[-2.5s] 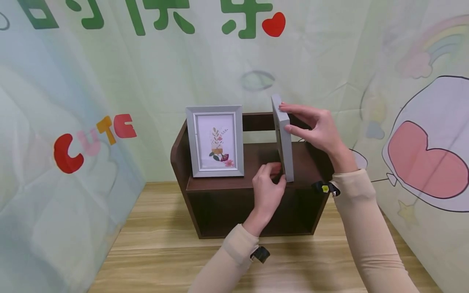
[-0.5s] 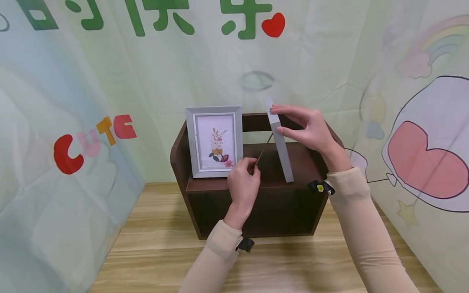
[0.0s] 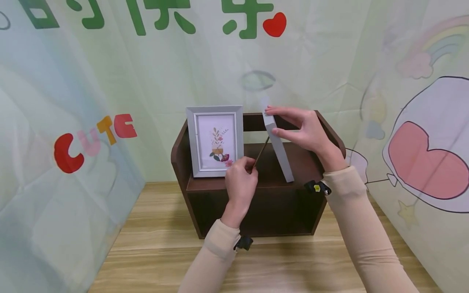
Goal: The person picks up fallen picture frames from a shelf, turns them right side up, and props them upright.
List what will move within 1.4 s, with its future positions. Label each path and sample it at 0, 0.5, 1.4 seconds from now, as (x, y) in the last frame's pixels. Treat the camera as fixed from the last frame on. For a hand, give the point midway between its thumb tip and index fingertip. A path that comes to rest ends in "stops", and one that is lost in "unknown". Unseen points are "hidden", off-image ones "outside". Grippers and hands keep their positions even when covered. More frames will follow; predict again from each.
left hand: (246, 163) (247, 164) (261, 156)
right hand: (261, 123) (262, 123) (270, 116)

